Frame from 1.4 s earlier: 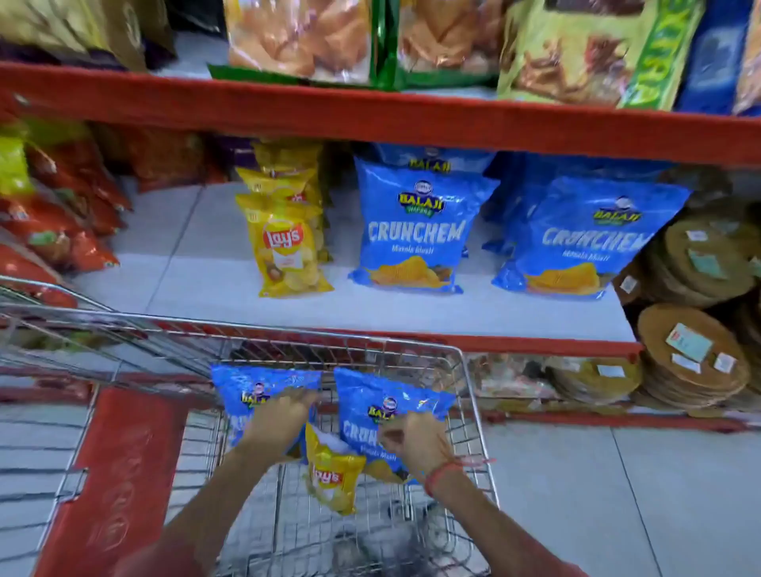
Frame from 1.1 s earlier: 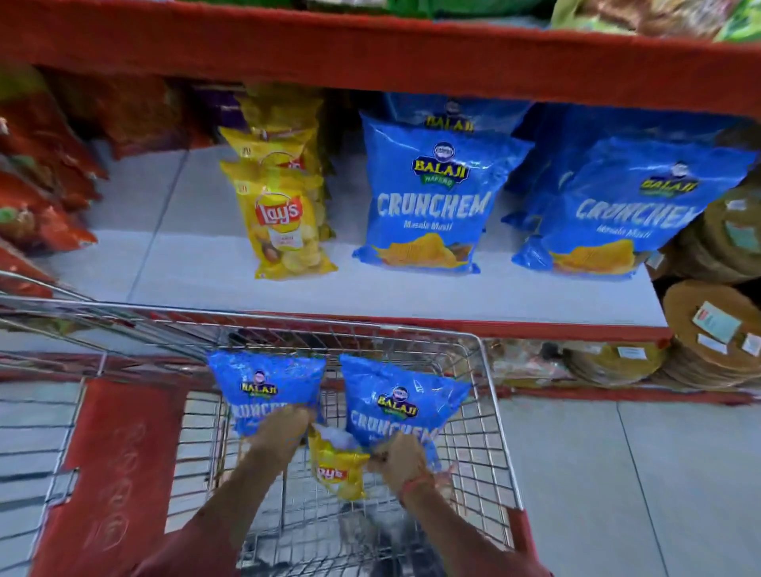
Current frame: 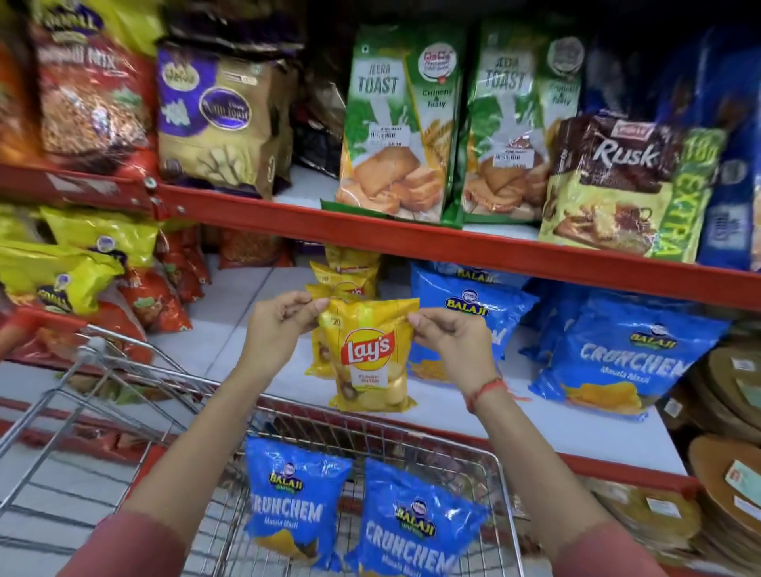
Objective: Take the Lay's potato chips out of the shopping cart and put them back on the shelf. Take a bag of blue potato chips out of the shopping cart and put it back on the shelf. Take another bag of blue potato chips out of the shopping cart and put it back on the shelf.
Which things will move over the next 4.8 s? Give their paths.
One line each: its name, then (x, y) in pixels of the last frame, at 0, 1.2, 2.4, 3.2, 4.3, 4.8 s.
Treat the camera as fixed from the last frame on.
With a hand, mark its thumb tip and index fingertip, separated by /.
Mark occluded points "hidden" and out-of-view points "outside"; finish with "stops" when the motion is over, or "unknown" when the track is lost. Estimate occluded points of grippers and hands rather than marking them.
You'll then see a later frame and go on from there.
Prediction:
blue Balaji Crunchem chips bag: (293, 502) (291, 491) (395, 426) (494, 381) stops
blue Balaji Crunchem chips bag: (413, 532) (413, 532) (413, 532) (413, 532) (422, 534) (530, 447)
left hand: (322, 304)/(323, 304) (256, 439)/(248, 438) (308, 379)/(302, 369) (410, 342)/(404, 335) (365, 498)/(371, 496) (463, 380)/(468, 371)
right hand: (414, 319)/(410, 318) (349, 466)/(355, 459) (487, 387)/(487, 386) (573, 352)/(590, 338) (481, 524)/(475, 513) (650, 419)/(657, 411)

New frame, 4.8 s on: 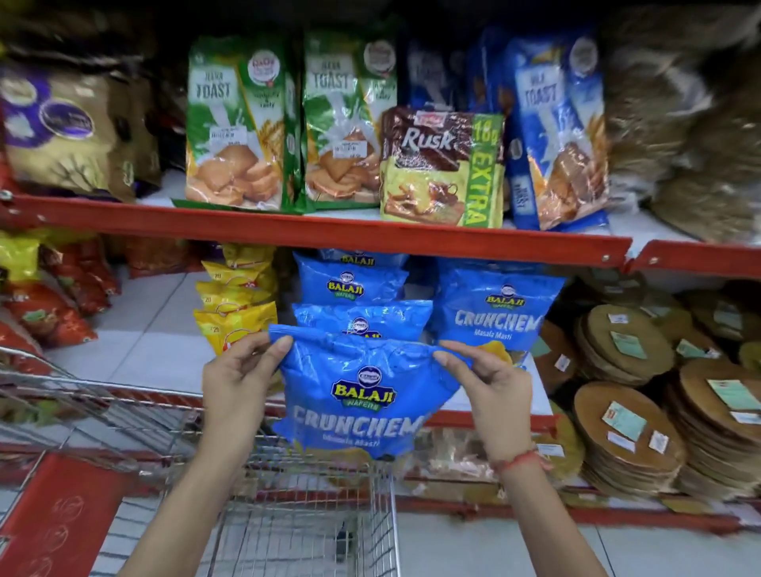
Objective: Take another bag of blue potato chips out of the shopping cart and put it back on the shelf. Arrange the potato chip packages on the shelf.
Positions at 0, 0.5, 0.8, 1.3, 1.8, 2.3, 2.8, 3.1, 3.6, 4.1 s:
yellow Lay's chips bag: (235, 328) (235, 328) (235, 328) (235, 328) (235, 328) (217, 348) (224, 353) stops
blue Balaji Crunchem chips bag: (363, 324) (363, 324) (363, 324) (363, 324) (363, 324) (363, 324) (363, 324) (348, 350) (342, 349) (335, 350)
blue Balaji Crunchem chips bag: (360, 396) (513, 346) (508, 350) (513, 359) stops
left hand: (286, 342)/(288, 334) (451, 306)/(449, 315) (457, 312)/(454, 322) (376, 312)/(374, 300) (203, 324)/(209, 312) (186, 310)/(192, 309) (224, 295)/(228, 286) (309, 297)/(306, 296) (288, 298)/(289, 293) (284, 297)/(284, 292)
right hand: (440, 357)/(440, 348) (592, 288)/(596, 283) (570, 297)/(575, 294) (462, 285)/(466, 271) (276, 288)/(277, 288) (245, 317)/(252, 304) (270, 299)/(276, 285) (376, 311)/(388, 291) (395, 301)/(393, 295) (389, 307)/(388, 300)

